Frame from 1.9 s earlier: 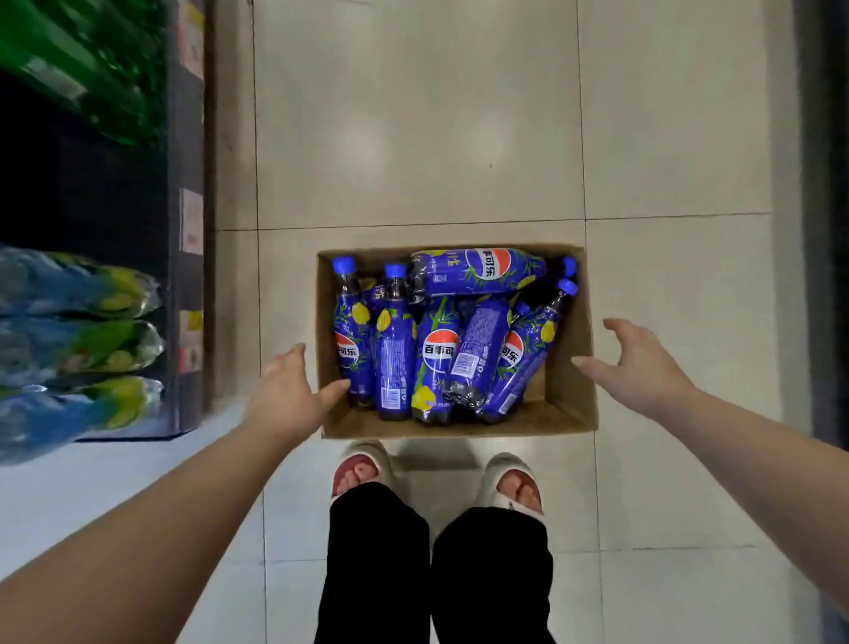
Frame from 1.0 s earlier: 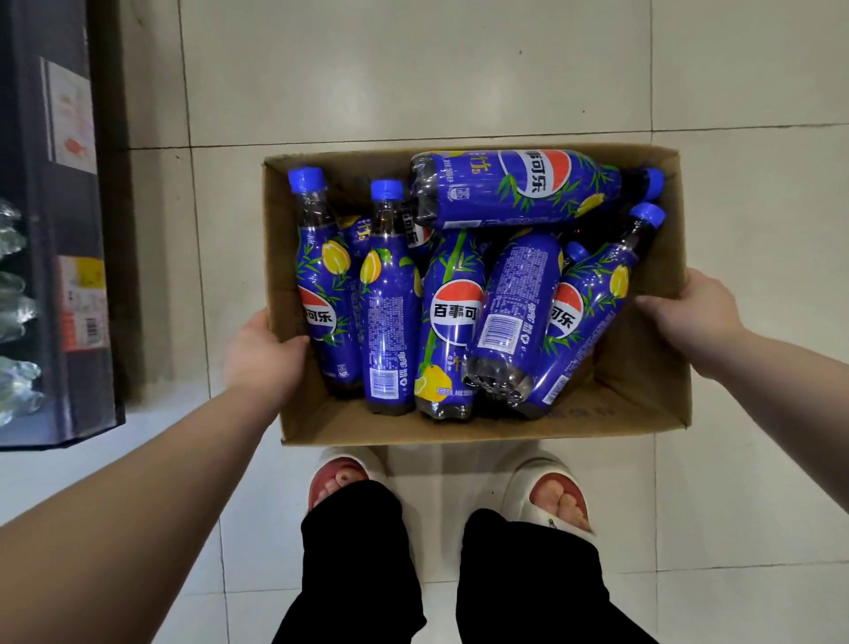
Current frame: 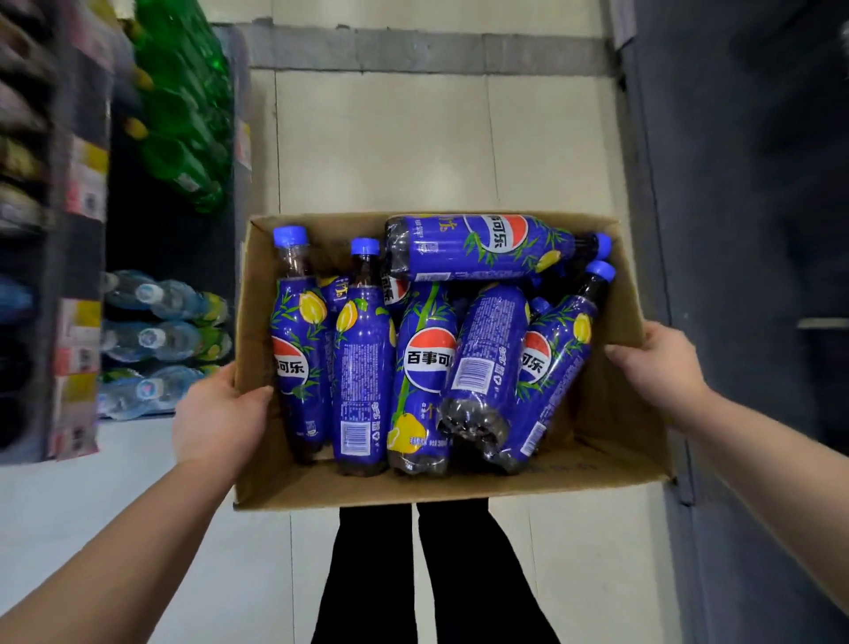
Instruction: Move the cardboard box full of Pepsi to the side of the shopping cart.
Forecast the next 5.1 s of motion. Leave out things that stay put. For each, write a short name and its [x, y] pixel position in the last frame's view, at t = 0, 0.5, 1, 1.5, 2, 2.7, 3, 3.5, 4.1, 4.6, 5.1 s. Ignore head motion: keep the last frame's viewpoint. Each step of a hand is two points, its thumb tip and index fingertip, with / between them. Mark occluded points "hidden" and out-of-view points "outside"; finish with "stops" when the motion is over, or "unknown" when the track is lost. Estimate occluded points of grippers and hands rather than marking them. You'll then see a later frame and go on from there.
open cardboard box: [444, 359] [509, 620] hidden hidden hidden hidden hidden hidden hidden hidden hidden
blue Pepsi bottle: [488, 246] [628, 267] hidden hidden hidden hidden hidden hidden hidden hidden hidden
blue Pepsi bottle: [487, 361] outside hidden hidden hidden hidden hidden hidden hidden hidden hidden
blue Pepsi bottle: [548, 372] outside hidden hidden hidden hidden hidden hidden hidden hidden hidden
left hand: [267, 381]/[263, 370] outside unknown
right hand: [606, 344]/[609, 339] outside outside unknown

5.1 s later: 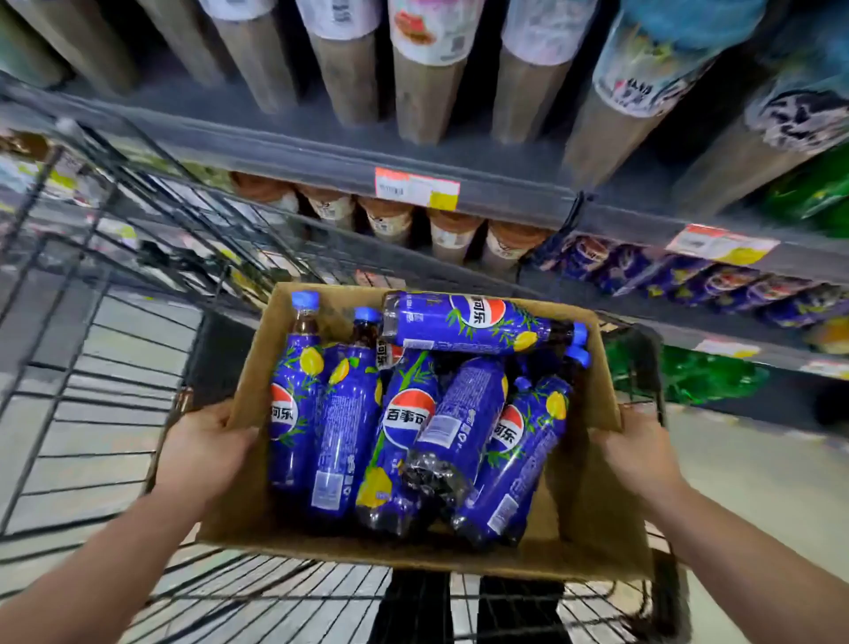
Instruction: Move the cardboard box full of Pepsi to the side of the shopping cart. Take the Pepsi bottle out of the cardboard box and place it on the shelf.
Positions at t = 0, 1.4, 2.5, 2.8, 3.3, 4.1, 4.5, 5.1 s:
open cardboard box: [431, 428] [434, 448] [427, 443] [427, 443] [427, 443] [427, 443] [427, 443] hidden
blue Pepsi bottle: [475, 323] [462, 380] [454, 379] [453, 367] [575, 438] [699, 579] hidden hidden
blue Pepsi bottle: [459, 422] [448, 450] [445, 447] [445, 447] [461, 436] [473, 467] outside hidden
blue Pepsi bottle: [520, 451] [496, 460] [496, 456] [496, 456] [496, 456] [496, 456] hidden hidden
blue Pepsi bottle: [399, 438] [416, 451] [424, 419] [424, 419] [424, 419] hidden hidden hidden
left hand: [255, 425]/[256, 415] [351, 444]/[343, 416] [407, 440]/[405, 410] [408, 453]/[413, 425] [488, 460]/[436, 429] [472, 521]/[475, 427] outside/[721, 486] unknown
right hand: [593, 434]/[590, 432] [547, 461]/[557, 442] [461, 344]/[482, 374] [439, 359]/[501, 344] [563, 457]/[605, 415] [662, 530]/[692, 472] outside unknown

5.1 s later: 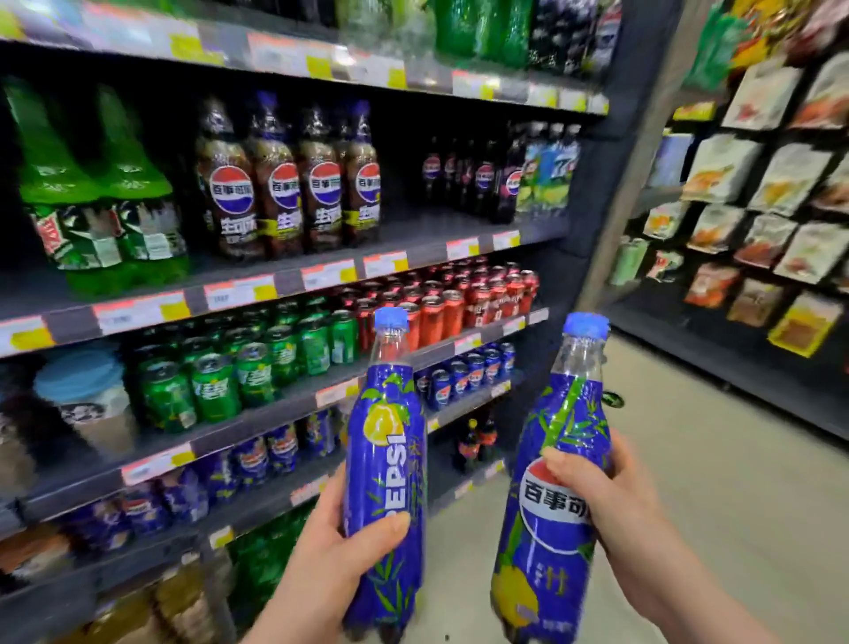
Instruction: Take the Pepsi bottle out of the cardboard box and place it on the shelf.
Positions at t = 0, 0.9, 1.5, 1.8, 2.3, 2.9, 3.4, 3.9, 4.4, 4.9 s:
blue Pepsi bottle: [557, 491] [551, 259] [457, 190] [422, 173] [383, 181] [369, 178] stops
blue Pepsi bottle: [385, 485] [470, 257] [444, 208] [466, 190] [475, 182] [472, 179] [462, 179] [441, 166] [437, 172] [428, 173]
left hand: [428, 575]/[400, 464] [485, 289]/[462, 261] [462, 243]/[426, 219] [481, 231]/[440, 206] [488, 223]/[441, 206] [487, 221]/[438, 205] [468, 216]/[431, 192] [450, 191]/[424, 166] [447, 198]/[412, 178] [433, 232]/[402, 230]
right hand: [533, 468]/[540, 428] [539, 221]/[540, 216] [452, 163]/[462, 159] [424, 151]/[431, 144] [393, 165]/[393, 149] [386, 193]/[383, 178] [395, 184]/[396, 167] [447, 163]/[441, 164] [427, 184]/[424, 162] [420, 191]/[419, 171]

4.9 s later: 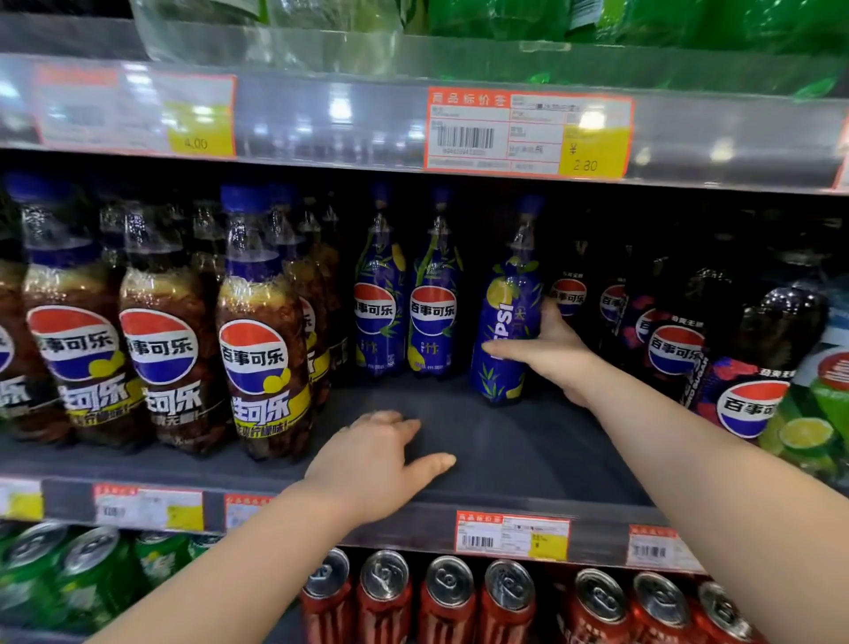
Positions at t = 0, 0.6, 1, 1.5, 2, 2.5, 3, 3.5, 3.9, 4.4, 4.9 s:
blue Pepsi bottle: [509, 316] [491, 302] stops
left hand: [452, 458]/[420, 416] [448, 462]/[426, 425] [449, 460]/[426, 429] [448, 455]/[428, 429] [447, 455]/[428, 429] [446, 449]/[420, 428] [318, 616]/[291, 571] outside unknown
right hand: [483, 348]/[513, 302] [466, 368]/[503, 318] [464, 364]/[500, 316] [469, 362]/[500, 314] [468, 364]/[501, 314] [479, 362]/[508, 303] [417, 585]/[387, 519] outside outside outside outside

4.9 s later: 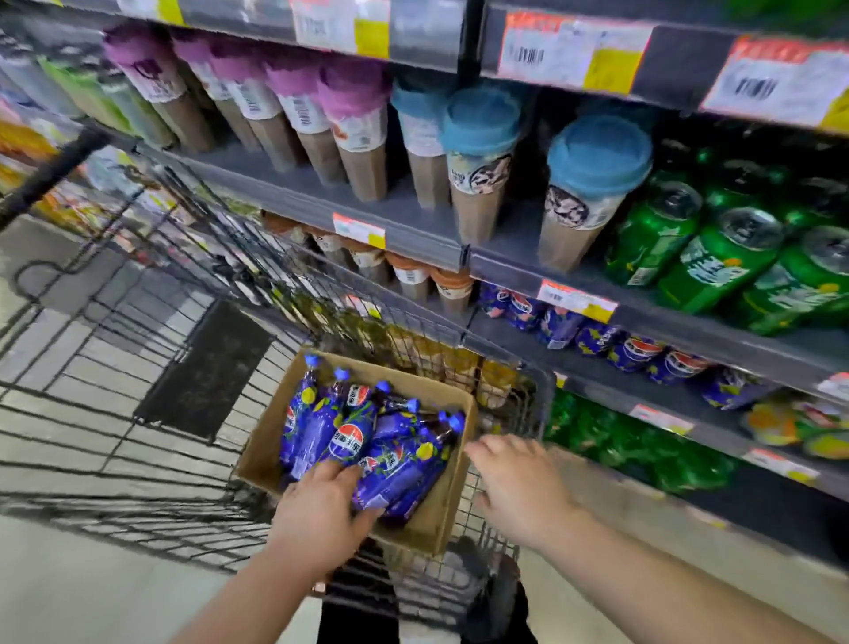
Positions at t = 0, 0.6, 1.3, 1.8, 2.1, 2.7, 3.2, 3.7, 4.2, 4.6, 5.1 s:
blue Pepsi bottle: [405, 467] [405, 467] [414, 459] [422, 477] [422, 470] outside hidden hidden hidden hidden hidden
blue Pepsi bottle: [350, 438] [350, 438] [352, 429] [360, 436] [336, 417] [560, 540] hidden hidden hidden hidden hidden
left hand: [385, 510]/[361, 480] [322, 448]/[321, 412] [362, 464]/[334, 431] [369, 462]/[342, 452] [344, 450]/[330, 435] outside/[544, 518] unknown
right hand: [472, 490]/[465, 441] [391, 472]/[423, 459] [395, 450]/[433, 454] [404, 463]/[444, 463] [408, 452]/[444, 450] outside unknown

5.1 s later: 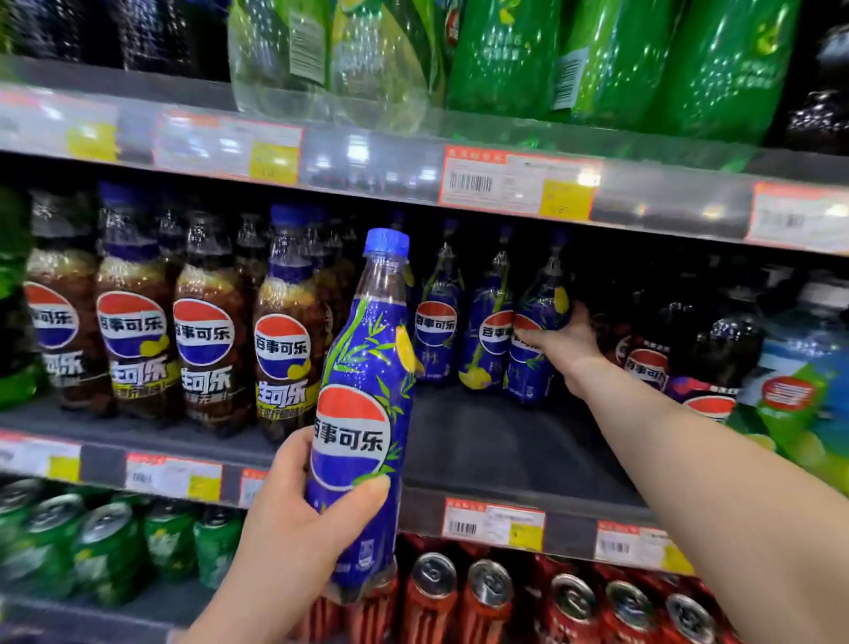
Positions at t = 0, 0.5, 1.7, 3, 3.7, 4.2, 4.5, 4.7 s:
blue Pepsi bottle: [361, 422] [374, 399] [397, 328] [385, 324] stops
left hand: [381, 497]/[359, 436] [398, 469]/[368, 414] [418, 373]/[380, 334] [416, 490]/[406, 444] [398, 499]/[376, 471] outside outside outside
right hand: [514, 333]/[553, 304] [516, 356]/[556, 321] [522, 366]/[550, 322] [367, 383]/[402, 340] [410, 417]/[415, 362] [386, 640]/[377, 576] outside outside

